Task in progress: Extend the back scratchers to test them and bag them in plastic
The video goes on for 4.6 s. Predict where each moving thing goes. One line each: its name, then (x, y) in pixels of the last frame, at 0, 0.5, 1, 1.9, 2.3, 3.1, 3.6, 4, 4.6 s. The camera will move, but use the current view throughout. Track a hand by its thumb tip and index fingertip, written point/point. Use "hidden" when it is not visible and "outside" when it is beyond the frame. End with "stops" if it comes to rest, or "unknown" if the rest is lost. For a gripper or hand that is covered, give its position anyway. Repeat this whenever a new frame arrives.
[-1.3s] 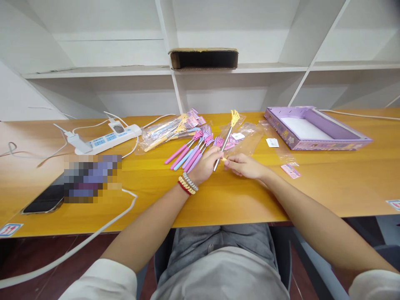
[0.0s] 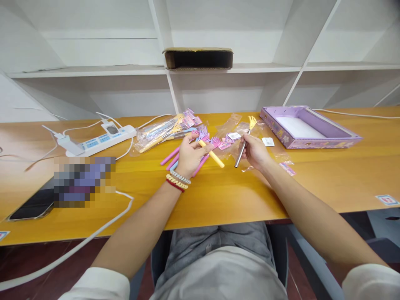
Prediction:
yellow telescopic back scratcher: (244, 142) (243, 140) (243, 139) (244, 145) (246, 143) (232, 156) (226, 153) (224, 153) (222, 157)
yellow handle grip: (212, 155) (212, 149) (211, 155) (212, 160) (213, 159) (206, 160) (200, 151) (199, 153) (205, 156)
left hand: (213, 147)/(200, 138) (220, 150)/(221, 146) (222, 155)/(221, 151) (221, 160)/(222, 162) (223, 160)/(224, 164) (211, 161)/(212, 162) (207, 154)/(201, 151) (204, 156)/(201, 154) (207, 157)/(206, 157)
right hand: (242, 133)/(243, 141) (245, 129)/(243, 139) (249, 128)/(243, 137) (247, 143)/(244, 144) (250, 140)/(243, 144) (252, 140)/(252, 148) (250, 151)/(254, 153) (257, 151)/(261, 150) (246, 159)/(246, 156)

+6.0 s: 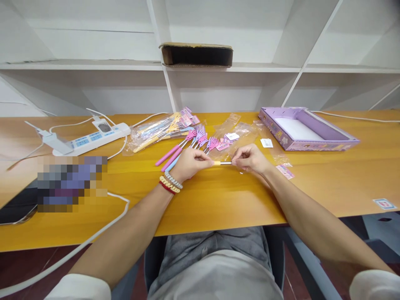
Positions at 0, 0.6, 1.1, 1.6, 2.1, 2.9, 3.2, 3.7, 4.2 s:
yellow telescopic back scratcher: (224, 163) (225, 164) (229, 160) (197, 146) (200, 163) stops
yellow handle grip: (214, 163) (215, 164) (213, 164) (202, 171) (190, 178) stops
left hand: (215, 163)/(212, 165) (216, 163)/(214, 166) (216, 165)/(214, 168) (192, 151)/(189, 158) (193, 152)/(190, 154) (180, 147)/(178, 147) (180, 148)/(179, 148) (189, 157)/(186, 161) (22, 238)/(36, 222)
right hand: (232, 164)/(235, 164) (233, 164)/(236, 164) (248, 135)/(244, 152) (266, 125)/(251, 137) (234, 153)/(236, 154) stops

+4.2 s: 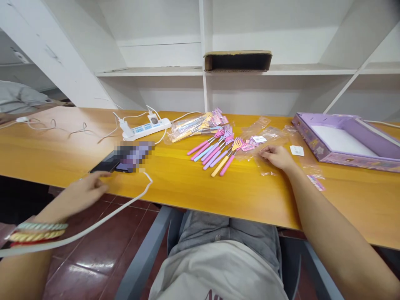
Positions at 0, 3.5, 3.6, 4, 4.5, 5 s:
yellow telescopic back scratcher: (226, 157) (226, 157) (226, 157) (228, 151) (228, 145) (252, 148)
yellow handle grip: (219, 166) hidden hidden hidden (221, 165) (243, 151)
right hand: (260, 154)/(261, 155) (260, 153)/(260, 155) (259, 153)/(260, 155) (259, 154)/(261, 156) (258, 155)/(260, 156) (272, 145)/(269, 138)

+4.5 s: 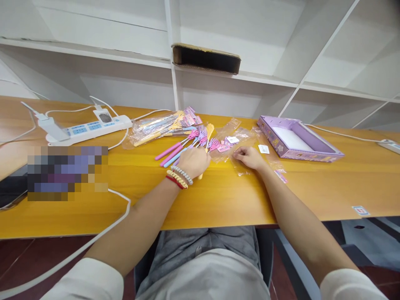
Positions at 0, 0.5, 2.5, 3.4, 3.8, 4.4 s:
yellow telescopic back scratcher: (206, 149) (228, 152) (221, 137) (225, 138) (219, 135) (219, 144)
yellow handle grip: (201, 173) (221, 157) (149, 127) (143, 127) (141, 123) (201, 143)
left hand: (209, 154)/(202, 158) (223, 157)/(219, 159) (151, 128)/(151, 125) (152, 129)/(147, 128) (139, 121)/(134, 118) (197, 145)/(195, 148)
right hand: (234, 156)/(235, 157) (247, 146)/(243, 140) unknown

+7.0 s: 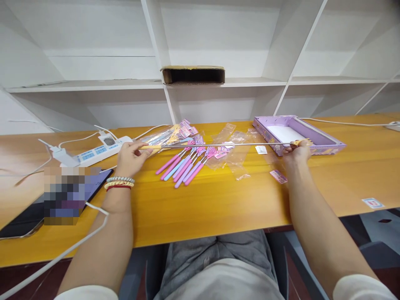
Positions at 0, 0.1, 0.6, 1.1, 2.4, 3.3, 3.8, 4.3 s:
yellow telescopic back scratcher: (220, 145) (220, 146) (221, 145) (218, 153) (214, 153) (221, 142) (217, 144) (219, 145)
yellow handle grip: (149, 148) (149, 149) (177, 155) (197, 158) (190, 159) (143, 147) (144, 147) (159, 150)
left hand: (151, 150)/(148, 145) (151, 151)/(147, 146) (180, 157)/(178, 160) (196, 159)/(190, 169) (197, 160)/(196, 162) (149, 148)/(153, 146) (150, 148)/(153, 147) (168, 153)/(170, 152)
right hand: (301, 136)/(298, 142) (302, 138)/(298, 143) (269, 130)/(265, 136) (242, 145)/(240, 150) (236, 144)/(235, 150) (300, 134)/(300, 140) (296, 136)/(291, 141) (286, 130)/(281, 141)

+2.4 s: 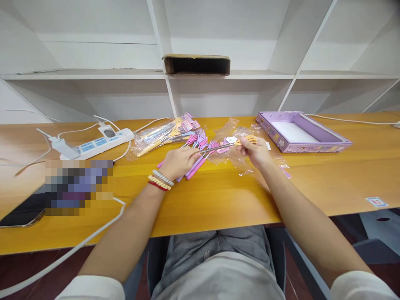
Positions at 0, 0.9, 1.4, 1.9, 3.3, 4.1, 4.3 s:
yellow telescopic back scratcher: (217, 148) (224, 137) (220, 138) (222, 140) (229, 160) (224, 165) (224, 166)
yellow handle grip: (193, 153) (144, 140) (145, 139) (160, 143) (222, 174) (223, 179) (223, 180)
left hand: (199, 154)/(198, 156) (150, 140)/(154, 139) (151, 141)/(154, 139) (170, 146)/(172, 145) (222, 177)/(216, 182) (225, 181)/(215, 184) (225, 181)/(216, 183)
right hand: (241, 139)/(239, 145) (307, 130)/(306, 136) (302, 132)/(296, 137) (292, 125)/(286, 137) (233, 138)/(235, 146) (223, 157)/(225, 151) (222, 157)/(224, 153)

